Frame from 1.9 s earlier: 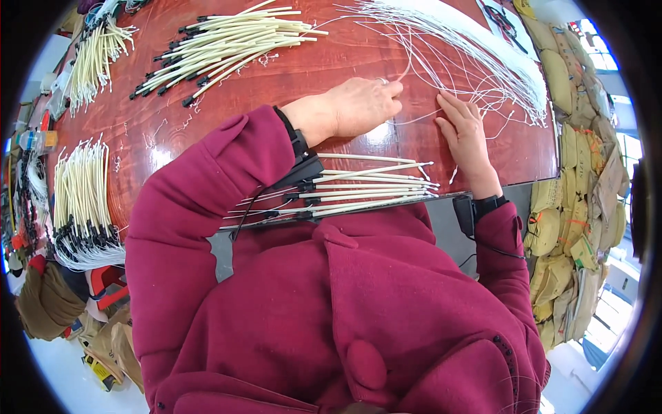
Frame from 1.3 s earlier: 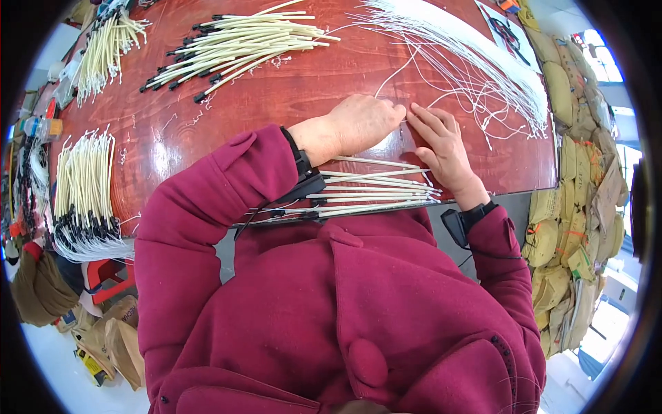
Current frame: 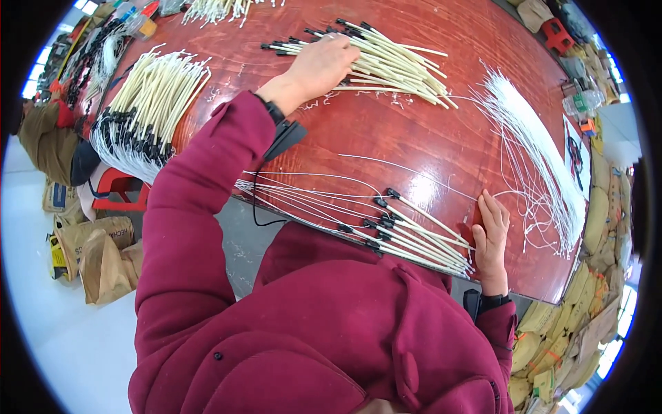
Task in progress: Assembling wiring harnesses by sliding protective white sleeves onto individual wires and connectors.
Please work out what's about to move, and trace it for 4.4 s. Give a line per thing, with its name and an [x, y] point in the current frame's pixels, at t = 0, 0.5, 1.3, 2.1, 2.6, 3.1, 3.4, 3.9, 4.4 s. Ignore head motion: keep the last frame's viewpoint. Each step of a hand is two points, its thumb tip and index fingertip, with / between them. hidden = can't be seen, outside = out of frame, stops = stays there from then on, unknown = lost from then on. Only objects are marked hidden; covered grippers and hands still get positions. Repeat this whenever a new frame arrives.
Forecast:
thin white wire: [455, 190] [455, 196] [453, 190] [467, 174] [490, 181] [292, 176] hidden hidden hidden
cream sleeve with black connector: [316, 50] [299, 52] [279, 153] [396, 152] [409, 162] [436, 231] hidden hidden hidden
thin white wire: hidden hidden hidden hidden hidden hidden [509, 194] [494, 214] [513, 209]
left hand: [350, 65]/[350, 55] [348, 69]/[354, 64] [332, 157]/[331, 153] [439, 189]/[441, 186] [361, 145]/[365, 129] [218, 142]/[214, 139] [336, 111]/[337, 96] [498, 201]/[500, 201] [485, 178]/[481, 172]
right hand: [474, 224]/[481, 198] [472, 226]/[480, 202] [474, 220]/[481, 197] [442, 208]/[454, 173] [445, 183]/[446, 178] [470, 243]/[476, 238] [494, 220]/[497, 207] [490, 244]/[496, 225] [504, 239]/[517, 218]

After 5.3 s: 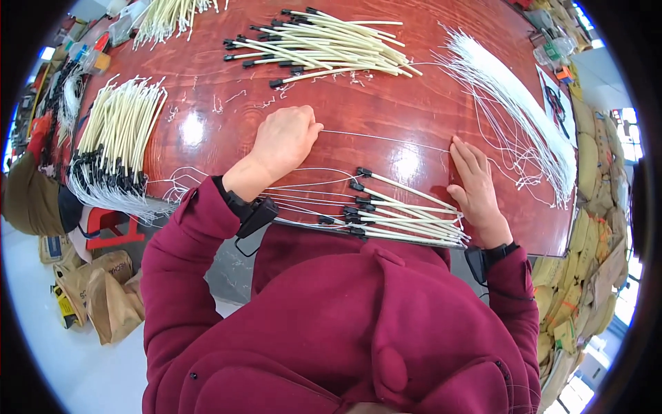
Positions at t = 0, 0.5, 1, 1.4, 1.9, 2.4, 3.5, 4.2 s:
thin white wire: [429, 147] [426, 148] [427, 149] [427, 148] [430, 148] [438, 146] [458, 176] [271, 183]
cream sleeve with black connector: hidden [277, 51] [239, 72] [243, 148] [251, 148] [360, 131] [400, 167] [434, 203]
left hand: [319, 126]/[307, 127] [295, 65]/[293, 54] [304, 80]/[305, 74] [290, 141]/[290, 136] [297, 142]/[298, 134] [404, 157]/[402, 154] [340, 147]/[331, 128] [172, 148]/[169, 148]
right hand: [447, 186]/[454, 145] [442, 187]/[453, 148] [445, 184]/[455, 150] [445, 182]/[455, 147] [445, 180]/[455, 147] [422, 185]/[432, 140] [450, 174]/[451, 172] [479, 211]/[482, 200]

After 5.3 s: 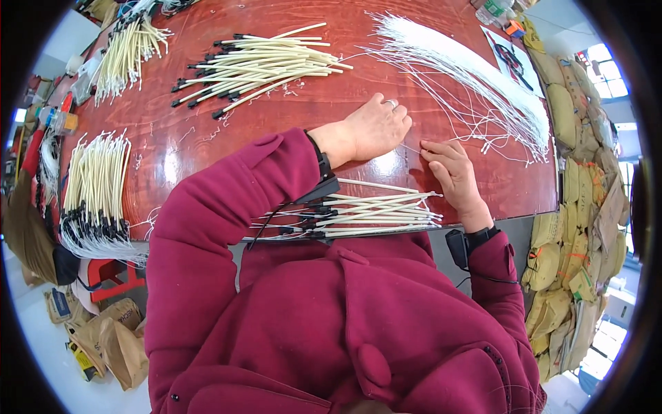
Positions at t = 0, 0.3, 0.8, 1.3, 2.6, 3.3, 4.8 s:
thin white wire: [412, 149] [402, 147] [382, 148] [369, 139] [367, 141] [364, 149] [380, 113]
cream sleeve with black connector: hidden hidden hidden hidden [168, 166] [173, 186] [294, 150]
left hand: [393, 134]/[395, 128] [340, 136]/[333, 119] [304, 141]/[299, 138] [235, 151]/[235, 149] [201, 148]/[199, 144] [201, 173]/[199, 169] [245, 145]/[239, 139]
right hand: [432, 164]/[425, 153] [429, 160]/[421, 152] [416, 159]/[409, 146] [412, 160]/[405, 134] [408, 163]/[400, 139] [404, 166]/[395, 144] [343, 145]/[342, 139]

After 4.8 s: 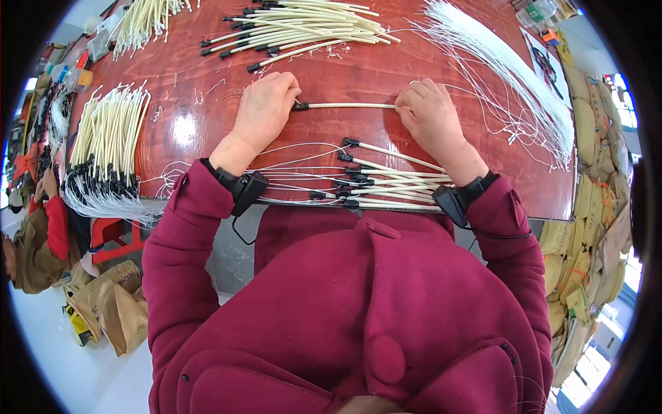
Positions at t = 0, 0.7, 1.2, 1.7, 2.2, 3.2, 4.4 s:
thin white wire: [445, 86] [295, 94] hidden hidden hidden hidden hidden
cream sleeve with black connector: [352, 106] [373, 115] hidden hidden hidden hidden hidden
thin white wire: hidden hidden hidden [483, 95] [469, 120] [429, 105] [415, 107]
left hand: [298, 92]/[293, 85] [243, 72]/[242, 73] [185, 103]/[177, 93] [461, 102]/[462, 93] [461, 110]/[459, 105] [307, 42]/[301, 35] [255, 124]/[256, 113]
right hand: [401, 111]/[401, 105] [428, 121]/[430, 120] [475, 147]/[479, 126] [481, 136]/[489, 120] [474, 142]/[475, 124] [463, 131]/[460, 109] [452, 129]/[452, 112]

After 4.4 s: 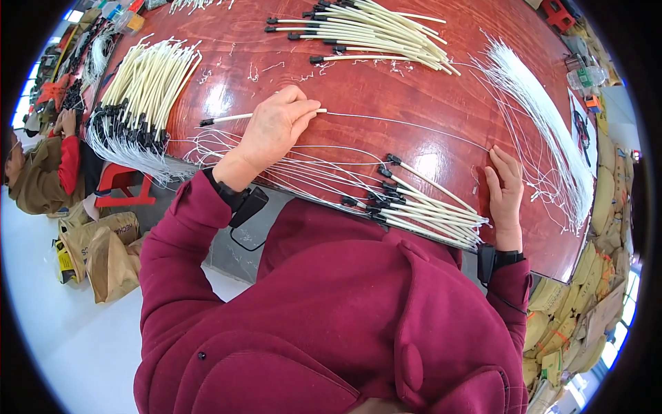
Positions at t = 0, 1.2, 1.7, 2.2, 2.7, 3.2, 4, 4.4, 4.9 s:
thin white wire: [460, 139] [466, 146] [504, 160] [348, 126] hidden hidden hidden hidden hidden
cream sleeve with black connector: [263, 115] [387, 115] [417, 123] [459, 164] hidden hidden hidden hidden hidden
thin white wire: hidden hidden hidden hidden [528, 140] [492, 134] [464, 133] [458, 136] [459, 140]
cream sleeve with black connector: hidden hidden hidden hidden hidden hidden hidden [391, 44] [339, 62]
left hand: [313, 115]/[316, 105] [434, 152]/[435, 146] [374, 109]/[376, 94] [284, 100]/[275, 100] [377, 94]/[372, 74] [473, 119]/[475, 108] [367, 77]/[366, 63] [415, 50]/[419, 44] [379, 74]/[384, 68]
right hand: [488, 168]/[492, 152] [457, 160]/[462, 130] [448, 141]/[451, 123] [488, 179]/[491, 174] [518, 162]/[528, 147] [493, 165]/[500, 146] [485, 166]/[489, 141] [483, 168]/[483, 144] [482, 166]/[483, 149]

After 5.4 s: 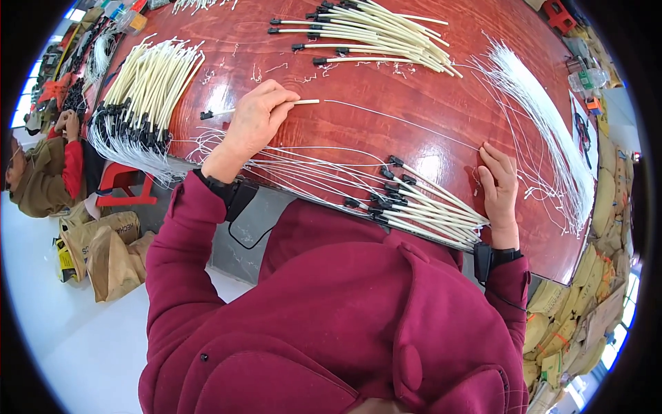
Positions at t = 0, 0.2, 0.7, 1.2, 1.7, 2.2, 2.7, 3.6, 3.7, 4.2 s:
thin white wire: [455, 141] [453, 140] [454, 143] [452, 137] [449, 132] [465, 137] [464, 152] [316, 125] [276, 124] [316, 98]
cream sleeve with black connector: [259, 107] [260, 107] [263, 106] [263, 107] [358, 102] [407, 115] [408, 128] [439, 170] [415, 166] [415, 166]
left hand: [290, 104]/[294, 97] [291, 104]/[295, 97] [294, 103]/[298, 96] [296, 103]/[298, 96] [393, 121]/[394, 118] [362, 79]/[347, 72] [350, 84]/[338, 79] [216, 69]/[216, 74] [183, 89]/[186, 92] [315, 117]/[319, 93]

